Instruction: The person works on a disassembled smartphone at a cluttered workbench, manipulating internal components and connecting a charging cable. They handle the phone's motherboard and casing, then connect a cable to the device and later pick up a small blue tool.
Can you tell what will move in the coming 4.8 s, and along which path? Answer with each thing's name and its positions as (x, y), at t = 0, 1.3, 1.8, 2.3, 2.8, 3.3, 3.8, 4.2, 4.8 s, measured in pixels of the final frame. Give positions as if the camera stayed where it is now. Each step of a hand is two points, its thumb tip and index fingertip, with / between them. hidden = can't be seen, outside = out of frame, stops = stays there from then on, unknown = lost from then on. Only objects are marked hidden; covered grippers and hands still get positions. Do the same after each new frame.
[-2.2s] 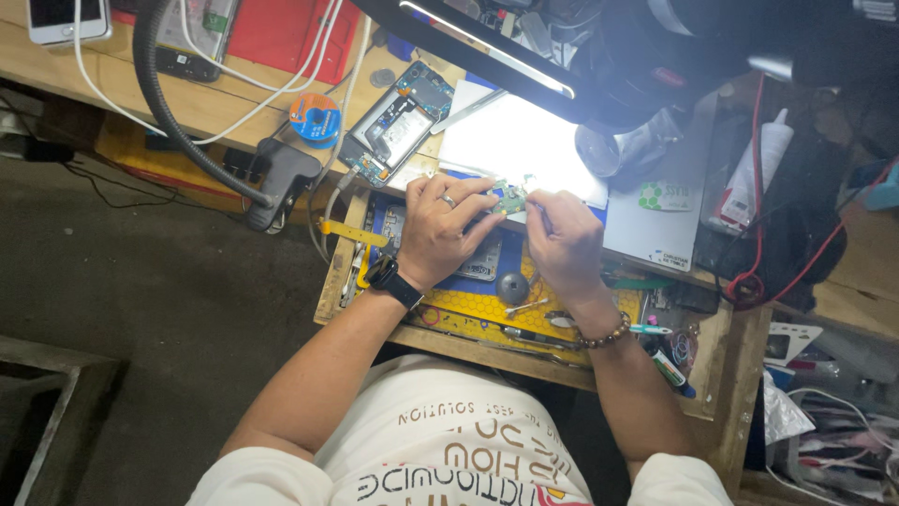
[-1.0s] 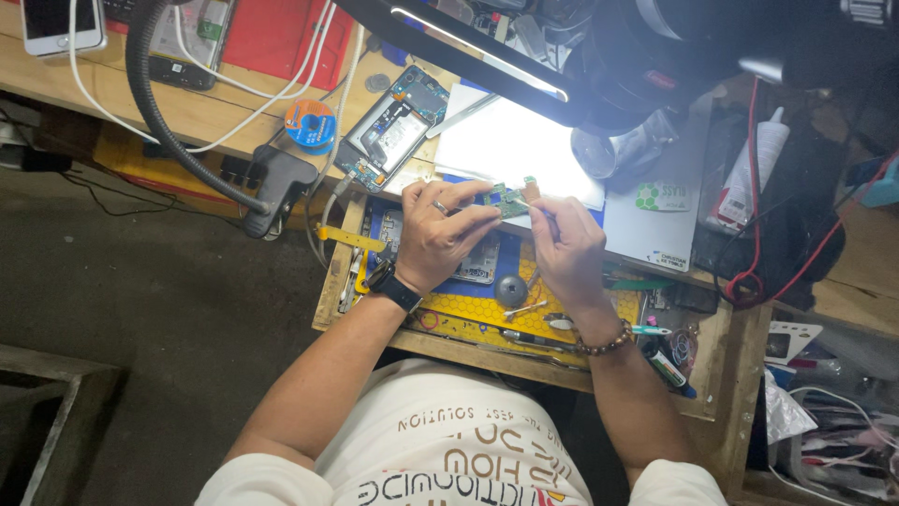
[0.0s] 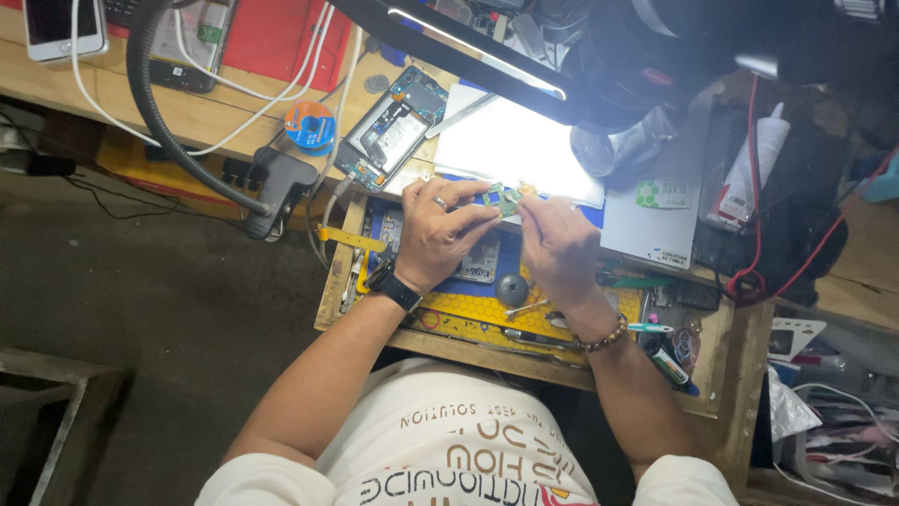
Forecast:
green phone motherboard: (508, 200) (508, 197) (508, 198) (511, 201) (516, 169) (507, 165) (506, 166) (509, 173) (525, 186)
clear plastic dispenser bottle: (620, 145) (620, 145) (620, 145) (620, 145) (620, 145) (620, 145) (651, 156) hidden hidden
left hand: (495, 226)/(494, 219) (496, 225)/(495, 218) (495, 224)/(495, 216) (496, 224)/(495, 218) (499, 181)/(499, 175) (496, 176)/(497, 168) (495, 179)/(494, 170) (494, 181)/(493, 172) (538, 167)/(532, 138)
right hand: (523, 209)/(525, 203) (523, 211)/(526, 205) (527, 207)/(530, 202) (563, 234)/(566, 234) (592, 352)/(594, 343) (626, 230)/(674, 207) (636, 154)/(698, 109) (613, 170)/(643, 150) (576, 194)/(600, 175)

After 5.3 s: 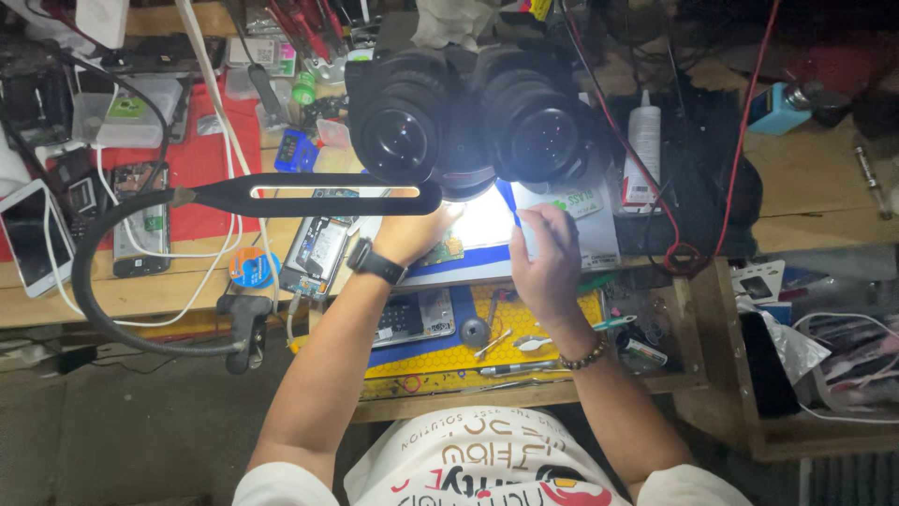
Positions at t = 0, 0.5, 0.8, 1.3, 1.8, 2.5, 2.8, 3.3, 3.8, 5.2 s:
white wiping cloth: (476, 221) (470, 227) (468, 229) (470, 230) (469, 229) (465, 224) (443, 220) stops
left hand: (462, 207)/(446, 201) (451, 234)/(451, 224) (450, 236)/(448, 229) (451, 236)/(449, 225) (450, 233)/(448, 222) (443, 200)/(436, 189) (424, 215)/(427, 200) (431, 249)/(430, 241) (432, 252)/(430, 237) (424, 257)/(411, 229)
right hand: (510, 229)/(519, 211) (487, 193)/(491, 192) (488, 190)/(490, 191) (489, 193)/(492, 196) (463, 182)/(480, 168) (470, 242)/(471, 240) (457, 246)/(458, 242) (461, 238)/(455, 229) (453, 254)/(452, 239) (448, 230)/(446, 220)

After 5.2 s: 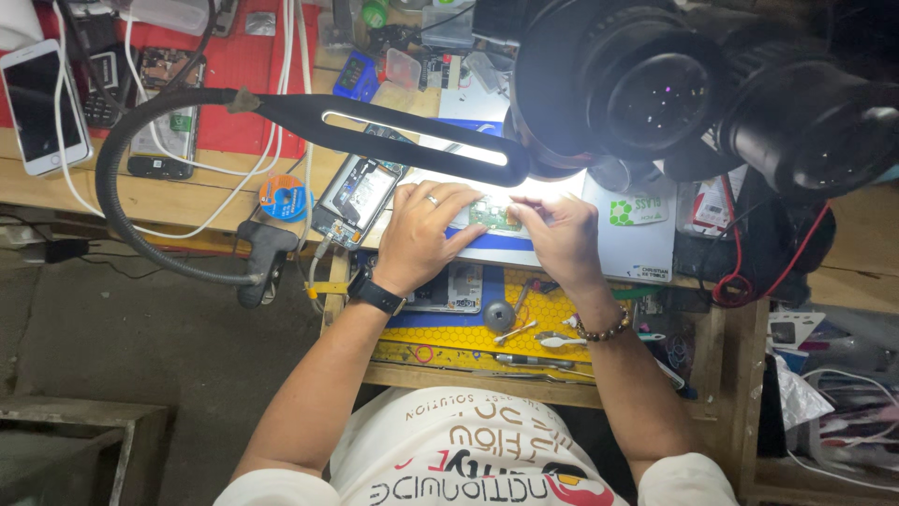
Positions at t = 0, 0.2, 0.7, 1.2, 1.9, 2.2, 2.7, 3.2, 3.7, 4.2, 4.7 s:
green phone motherboard: (494, 215) (495, 213) (487, 213) (488, 213) (482, 212) (488, 210) (489, 213) (483, 212) (475, 211) (467, 212) (465, 201)
left hand: (482, 230)/(476, 196) (482, 230)/(476, 197) (482, 229)/(476, 195) (482, 229)/(475, 195) (481, 228)/(473, 194) (480, 225)/(475, 194) (479, 225)/(474, 196) (475, 226)/(471, 197) (472, 216)/(466, 195) (468, 216)/(463, 190) (382, 214)/(336, 156)
right hand: (513, 206)/(513, 195) (514, 210)/(517, 204) (504, 222)/(504, 212) (508, 235)/(503, 220) (498, 220)/(502, 215) (517, 204)/(526, 198) (548, 200)/(554, 194) (529, 238)/(532, 225) stops

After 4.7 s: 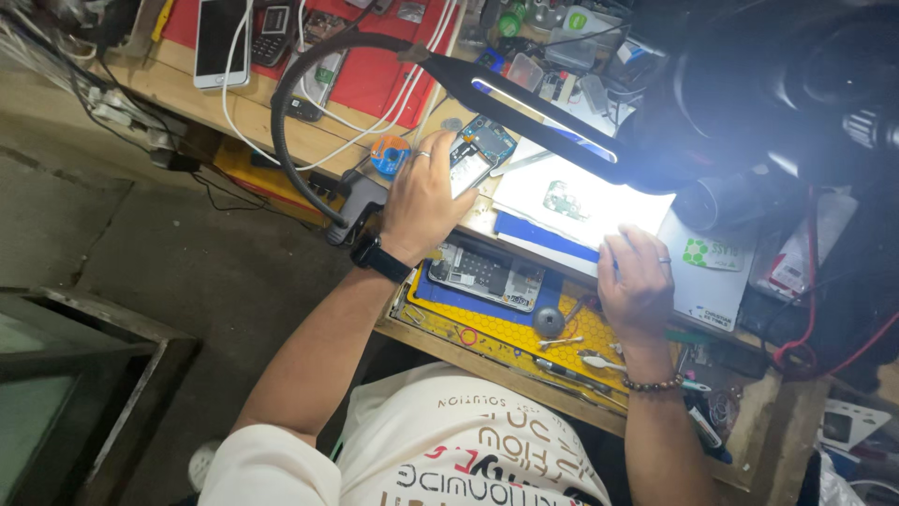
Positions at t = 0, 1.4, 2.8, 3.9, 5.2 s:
opened black smartphone: (468, 160) (483, 224) (479, 260) (475, 258) (370, 208)
grey charging cable with yellow tag: hidden (373, 259) (365, 304) (367, 303) (362, 313)
metal tweezers: (525, 162) hidden (493, 248) (498, 248) (556, 283)
left hand: (472, 192)/(451, 128) (479, 264)/(457, 186) (467, 298)/(464, 231) (468, 297)/(465, 230) (340, 228)/(386, 188)
right hand: (603, 246)/(609, 235) (554, 228)/(553, 206) (510, 263)/(505, 247) (514, 264)/(511, 247) (559, 299)/(560, 284)

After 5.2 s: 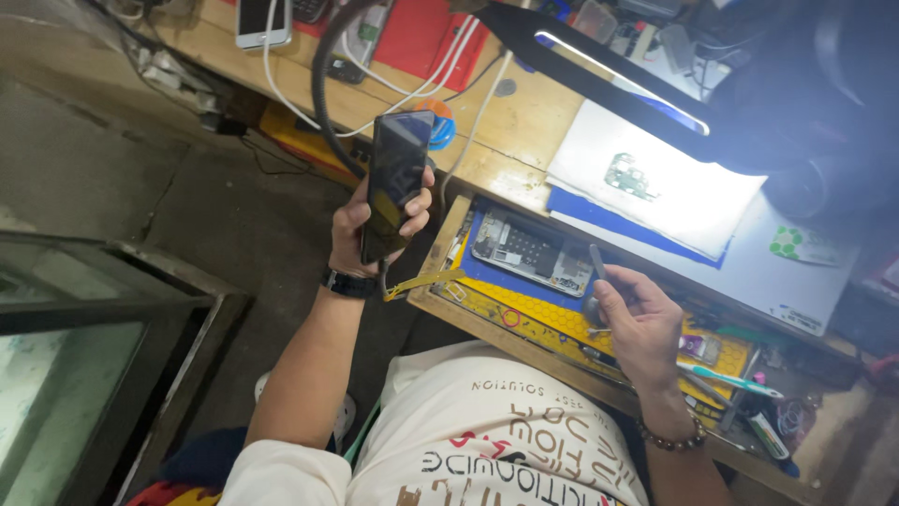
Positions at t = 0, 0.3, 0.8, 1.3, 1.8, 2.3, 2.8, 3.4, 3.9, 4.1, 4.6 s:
opened black smartphone: (396, 186) (338, 171) (554, 176) (576, 229) (556, 200) (551, 177) (555, 184) (537, 173) (539, 178) (534, 171) (540, 177)
grey charging cable with yellow tag: (388, 294) (343, 305) (459, 354) (503, 384) (504, 350) (523, 330) (545, 334) (555, 329) (557, 327) (559, 330) (565, 330)
metal tweezers: (597, 270) (597, 270) (637, 270) (685, 297) (689, 231) (710, 224) stops
left hand: (364, 209)/(413, 164) (290, 201)/(369, 153) (463, 207)/(564, 179) (532, 220)/(601, 226) (513, 190)/(585, 179) (511, 173)/(583, 165) (541, 215)/(567, 159) (543, 222)/(533, 152) (548, 224)/(533, 154) (544, 217)/(527, 148) (548, 221)/(534, 153)
right hand: (599, 286)/(601, 269) (599, 287)/(600, 269) (636, 287)/(639, 270) (668, 308)/(661, 308) (683, 238)/(688, 220) (622, 249)/(624, 236) (572, 255)/(565, 239) (550, 276)/(570, 258) (560, 260)/(573, 259) stops

